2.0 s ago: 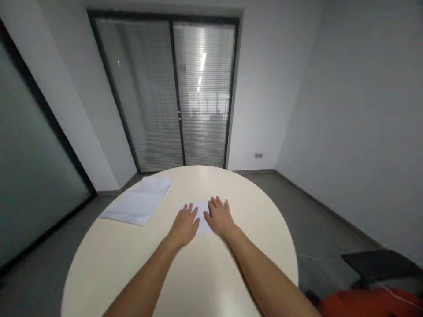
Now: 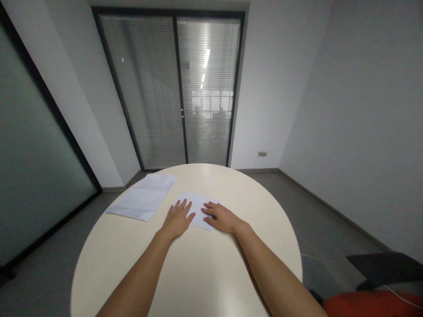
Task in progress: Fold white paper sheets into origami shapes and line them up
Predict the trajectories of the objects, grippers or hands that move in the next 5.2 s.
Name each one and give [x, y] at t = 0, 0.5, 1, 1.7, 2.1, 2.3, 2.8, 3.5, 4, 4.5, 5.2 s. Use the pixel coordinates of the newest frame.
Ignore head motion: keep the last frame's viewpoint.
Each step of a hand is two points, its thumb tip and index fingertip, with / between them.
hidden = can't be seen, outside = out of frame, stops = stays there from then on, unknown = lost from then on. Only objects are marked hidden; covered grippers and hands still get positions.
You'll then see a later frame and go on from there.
folded white paper sheet: [198, 211] [202, 216] [200, 223] [196, 214] [198, 207] [199, 207] [198, 205] [197, 203] [197, 203] [199, 203] [197, 199]
left hand: [194, 214]/[192, 204] [197, 220]/[198, 208] [196, 217]/[199, 207] [190, 211]/[189, 200] [193, 212]/[195, 206] [193, 213]/[196, 208] [197, 218]/[199, 213] [196, 216]/[197, 217] [193, 212]/[194, 214] [192, 212]/[194, 214] [194, 212]/[197, 206]
right hand: [205, 220]/[200, 212] [206, 215]/[202, 210] [202, 224]/[196, 211] [199, 225]/[197, 212] [202, 228]/[203, 205] [203, 226]/[205, 205] [204, 228]/[204, 208] [205, 216]/[209, 220] [212, 208]/[211, 209] [214, 206]/[211, 201] [198, 218]/[196, 205]

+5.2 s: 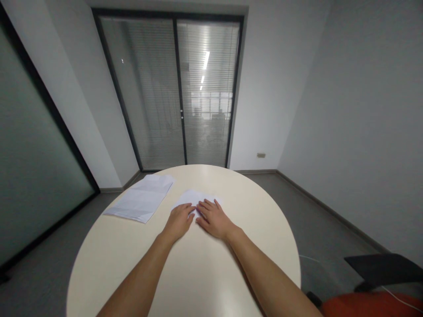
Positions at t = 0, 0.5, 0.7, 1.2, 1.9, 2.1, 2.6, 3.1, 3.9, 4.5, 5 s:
folded white paper sheet: [196, 201] [199, 205] [200, 207] [200, 208] [199, 209] [198, 209] [199, 209] [199, 208] [199, 213] stops
left hand: [193, 214]/[196, 208] [196, 217]/[199, 211] [197, 220]/[199, 214] [196, 221]/[201, 212] [197, 224]/[201, 214] [197, 224]/[202, 215] [198, 225]/[203, 216] [195, 219]/[203, 212] [199, 223]/[200, 212] [197, 220]/[199, 212] [197, 219]/[199, 212]
right hand: [197, 220]/[195, 207] [203, 215]/[208, 204] [201, 219]/[207, 203] [200, 221]/[207, 204] [216, 208]/[216, 201] [220, 205]/[221, 197] [220, 204]/[220, 198] [200, 225]/[202, 204] [210, 215]/[203, 212] [210, 223]/[202, 217] [208, 224]/[204, 219]

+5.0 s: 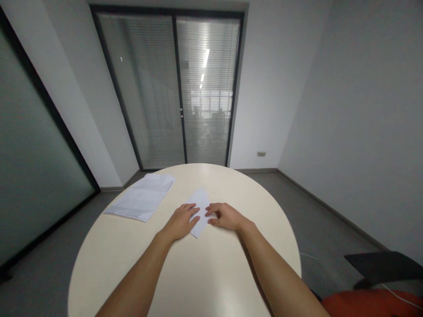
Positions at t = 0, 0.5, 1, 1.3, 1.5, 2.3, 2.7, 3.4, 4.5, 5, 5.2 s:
folded white paper sheet: [200, 211] [201, 207] [199, 203] [200, 203] [200, 203] [200, 205] [199, 204] [199, 206] [201, 217] [199, 222] [200, 222]
left hand: [199, 217]/[200, 209] [198, 210]/[202, 211] [198, 212]/[200, 214] [197, 210]/[196, 216] [196, 209]/[198, 209] [191, 212]/[198, 206] [199, 214]/[201, 212] [199, 217]/[199, 207] [191, 212]/[186, 202] [194, 211]/[194, 207] [197, 215]/[199, 208]
right hand: [210, 222]/[206, 217] [208, 218]/[206, 219] [210, 213]/[209, 217] [210, 212]/[209, 215] [210, 211]/[208, 213] [209, 217]/[203, 210] [207, 218]/[202, 213] [205, 218]/[202, 212] [206, 220]/[202, 217] [204, 222]/[199, 216] [205, 217]/[203, 213]

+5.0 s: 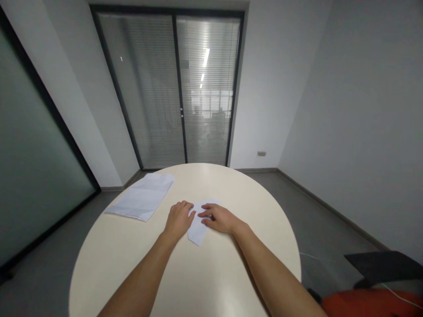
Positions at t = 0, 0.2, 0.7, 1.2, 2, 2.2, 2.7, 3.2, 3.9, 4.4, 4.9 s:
folded white paper sheet: [198, 222] [199, 222] [200, 218] [201, 214] [201, 212] stops
left hand: [194, 211]/[194, 207] [196, 215]/[198, 208] [199, 215]/[202, 210] [203, 227]/[203, 211] [200, 222]/[202, 214] [200, 220]/[201, 214] [199, 216]/[200, 216] [195, 212]/[197, 211] [192, 215]/[197, 206] [192, 214]/[199, 210] [194, 214]/[201, 212]
right hand: [203, 222]/[198, 216] [205, 217]/[202, 213] [205, 218]/[202, 207] [204, 224]/[202, 207] [204, 223]/[202, 210] [204, 222]/[202, 212] [208, 215]/[204, 212] [211, 211]/[208, 207] [213, 211]/[207, 203] [218, 208]/[209, 201] [211, 208]/[203, 202]

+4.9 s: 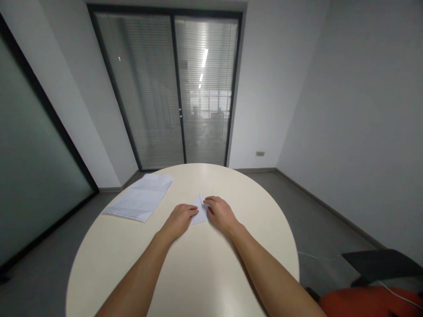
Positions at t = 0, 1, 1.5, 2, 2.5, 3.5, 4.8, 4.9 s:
right hand: [210, 209]/[203, 203] [208, 211]/[211, 202] [208, 211]/[211, 213] [209, 212]/[207, 210] [206, 211]/[205, 215] [210, 205]/[209, 202] [207, 214]/[204, 208] [208, 216]/[202, 206]

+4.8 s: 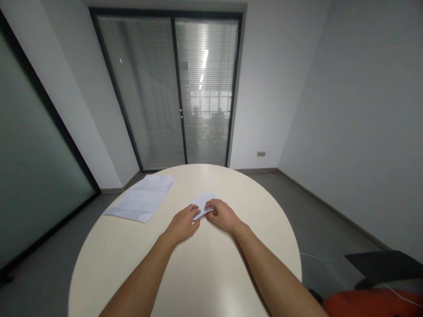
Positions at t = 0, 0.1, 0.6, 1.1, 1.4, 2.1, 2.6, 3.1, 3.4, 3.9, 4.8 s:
left hand: [198, 219]/[203, 213] [197, 220]/[204, 214] [195, 212]/[197, 213] [190, 206]/[191, 206] [187, 204]/[188, 199] [186, 207]/[185, 201] [185, 210]/[186, 202] [184, 210]/[187, 207] [185, 210]/[188, 211] [188, 210]/[189, 213] [196, 214]/[194, 207]
right hand: [208, 215]/[205, 208] [209, 216]/[203, 206] [209, 210]/[209, 210] [215, 204]/[214, 205] [217, 199]/[217, 195] [221, 201]/[218, 200] [222, 203]/[219, 204] [221, 204]/[218, 205] [219, 206]/[218, 207] [213, 209]/[216, 207] [206, 215]/[210, 202]

